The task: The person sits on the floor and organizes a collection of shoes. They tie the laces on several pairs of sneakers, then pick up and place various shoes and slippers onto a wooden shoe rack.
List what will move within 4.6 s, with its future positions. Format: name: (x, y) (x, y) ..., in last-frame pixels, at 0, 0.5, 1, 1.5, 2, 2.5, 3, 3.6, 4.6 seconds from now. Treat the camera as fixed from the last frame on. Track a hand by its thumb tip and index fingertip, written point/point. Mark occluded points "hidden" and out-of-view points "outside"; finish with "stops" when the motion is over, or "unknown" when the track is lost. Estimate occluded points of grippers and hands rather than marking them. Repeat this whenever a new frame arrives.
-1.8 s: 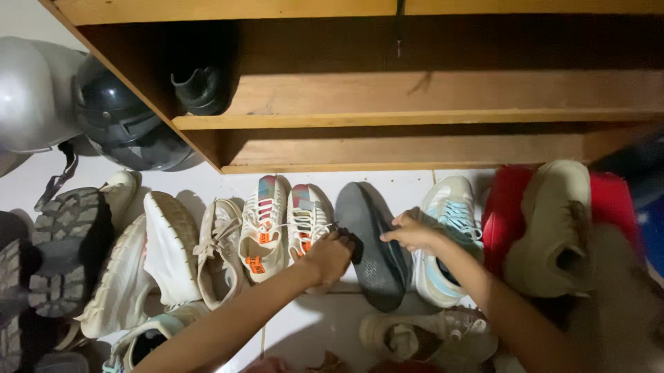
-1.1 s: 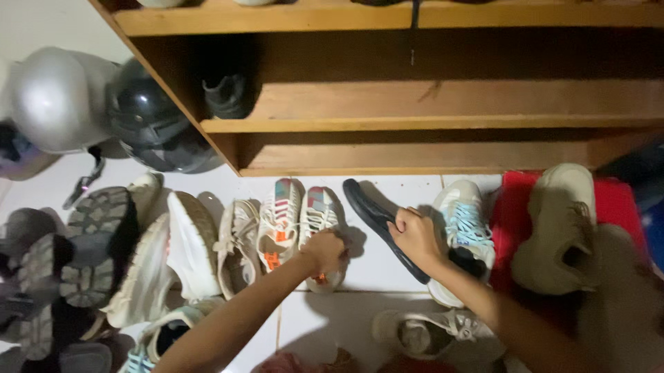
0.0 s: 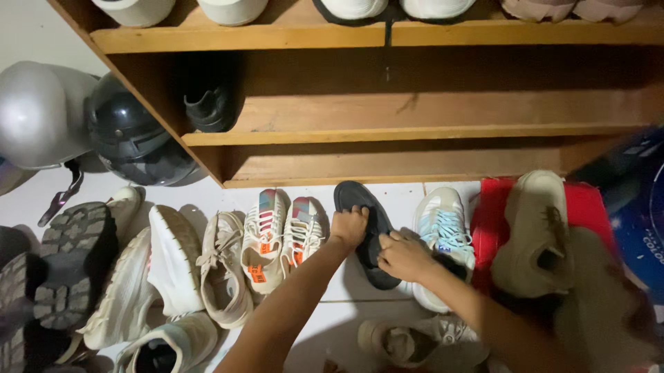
black slip-on shoe: (368, 234) (369, 230) (372, 231) (368, 222) (333, 219) (304, 199) (272, 116) (298, 114) (247, 81)
left hand: (360, 226)/(360, 214) (358, 219)/(357, 212) (383, 219)/(399, 214) (371, 203)/(383, 191) (349, 187)/(344, 187) (319, 156)/(310, 148) (206, 155)/(190, 131) (203, 169)/(197, 147) (238, 168)/(211, 123)
right hand: (378, 265)/(387, 262) (390, 231)/(390, 218) (396, 245)/(401, 242) (387, 250)/(395, 243) (386, 263)/(380, 241) (354, 229)/(358, 217) (309, 147)/(323, 145) (317, 163)/(333, 175) (247, 109)/(260, 99)

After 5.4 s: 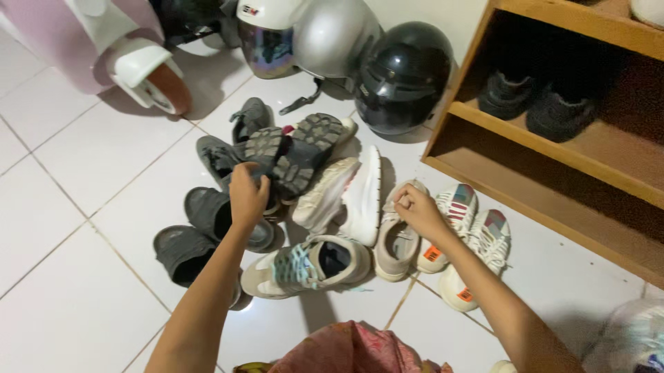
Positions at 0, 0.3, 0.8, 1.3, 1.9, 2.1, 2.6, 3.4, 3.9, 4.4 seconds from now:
black platform sandal: (259, 157) (259, 157) (259, 157) (268, 169) (277, 155) (329, 163) (459, 219) (562, 218) (617, 180) (659, 201)
black platform sandal: (305, 155) (305, 155) (305, 155) (305, 155) (305, 155) (305, 155) (305, 155) (306, 163) (304, 162) (297, 167)
left hand: (264, 177)/(255, 165) (216, 197)/(213, 199) (244, 203)/(229, 209) (273, 196)/(252, 195) (237, 187)/(267, 183) (286, 190)/(307, 187) (353, 219)/(353, 214) (279, 162)/(270, 176) (273, 158)/(279, 173) (281, 155)/(292, 173)
right hand: (396, 206)/(397, 203) (359, 218)/(360, 212) (327, 196)/(329, 193) (362, 190)/(363, 186) (329, 205)/(341, 182) (353, 177)/(368, 166) (507, 206)/(500, 188) (618, 211)/(618, 200) outside outside

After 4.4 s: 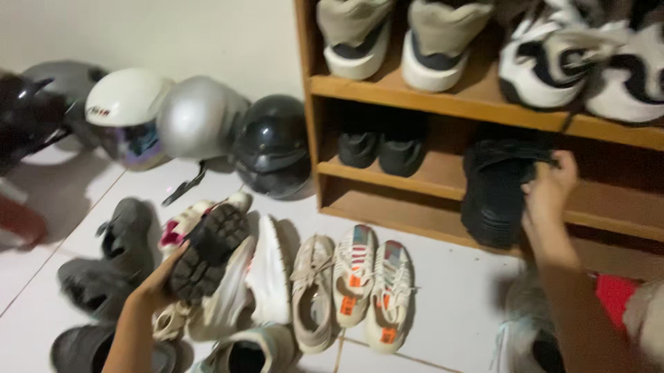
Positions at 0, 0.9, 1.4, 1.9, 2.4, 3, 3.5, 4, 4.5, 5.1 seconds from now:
black platform sandal: (498, 190) (442, 153) (462, 153) (462, 153) (453, 146) (453, 153) (454, 153) (460, 156) (464, 161) (464, 161)
black platform sandal: (207, 252) (380, 205) (506, 220) (524, 219) (511, 165) (505, 163) (509, 162) (513, 166) (520, 173) (520, 173)
left hand: (186, 245)/(206, 258) (352, 247)/(326, 203) (450, 264)/(441, 211) (489, 233)/(482, 200) (457, 176)/(471, 149) (460, 176)/(465, 152) (458, 177)/(471, 148) (444, 199)/(466, 174) (342, 271)/(349, 245) (353, 310)/(352, 281)
right hand: (536, 160)/(545, 155) (474, 116)/(496, 109) (463, 244)/(508, 244) (548, 212)/(561, 210) (541, 139)/(546, 117) (487, 162)/(536, 153) (473, 178)/(504, 155) (478, 175)/(513, 155) (437, 279)/(440, 262) (407, 308)/(410, 301)

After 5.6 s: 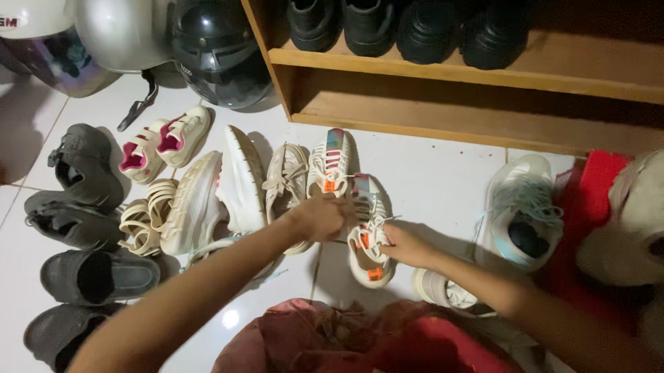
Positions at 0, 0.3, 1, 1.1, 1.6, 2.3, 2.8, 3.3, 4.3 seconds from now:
cream sneaker with orange tags: (368, 230) (369, 242) (371, 247) (367, 250) (366, 252) (365, 252) (364, 248) stops
left hand: (336, 229)/(346, 216) (342, 221)/(348, 212) (370, 230)/(376, 221) (359, 227)/(369, 221) (333, 235)/(330, 229) (349, 236)/(346, 219) (347, 253)/(340, 249) (337, 256)/(335, 253) (358, 226)/(344, 229)
right hand: (378, 248)/(381, 240) (381, 254)/(390, 243) (378, 254)/(381, 247) (383, 249)/(381, 243) (403, 243)/(414, 253) (378, 229)/(360, 223) (373, 233)/(371, 228) (389, 235)/(391, 232) (376, 228)/(375, 226)

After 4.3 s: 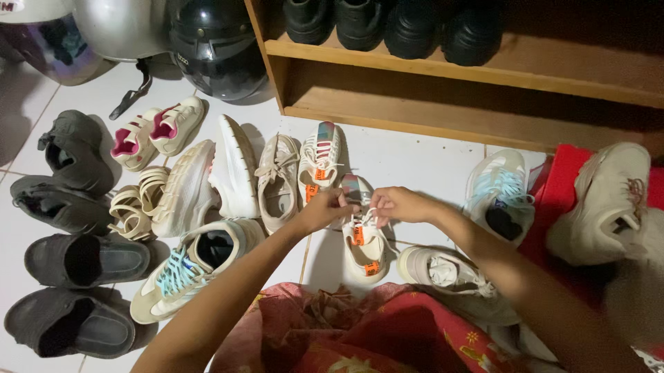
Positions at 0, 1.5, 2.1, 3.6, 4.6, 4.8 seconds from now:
left hand: (357, 210)/(343, 213) (362, 219)/(361, 219) (363, 219)/(361, 220) (357, 218)/(357, 221) (336, 233)/(336, 240) (336, 239)/(331, 237)
right hand: (374, 212)/(373, 211) (367, 219)/(368, 209) (369, 220)/(372, 220) (371, 229)/(366, 218) (374, 224)/(380, 221) (376, 229)/(383, 226)

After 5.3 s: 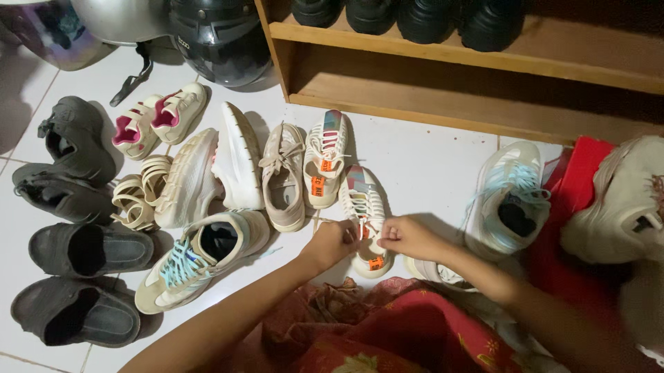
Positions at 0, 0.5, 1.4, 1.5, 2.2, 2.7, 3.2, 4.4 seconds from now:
cream sneaker with orange tags: (366, 221) (362, 221) (365, 206) (369, 204) (383, 188) (381, 186) (375, 189) (355, 169)
sneaker with light blue laces: (509, 198) (509, 198) (509, 198) (509, 198) (509, 198) (509, 198) (509, 198) (418, 191)
left hand: (360, 245)/(355, 240) (356, 243)/(331, 220) (358, 229)/(351, 214) (359, 225)/(350, 213) (362, 186)/(356, 175) (358, 195)/(349, 186) (361, 226)/(367, 209) (359, 218)/(358, 182)
right hand: (380, 244)/(386, 243) (366, 249)/(367, 244) (370, 224)/(368, 204) (378, 214)/(373, 200) (388, 201)/(393, 208) (400, 203)/(402, 205) (492, 169)/(499, 169) (423, 206)/(422, 199)

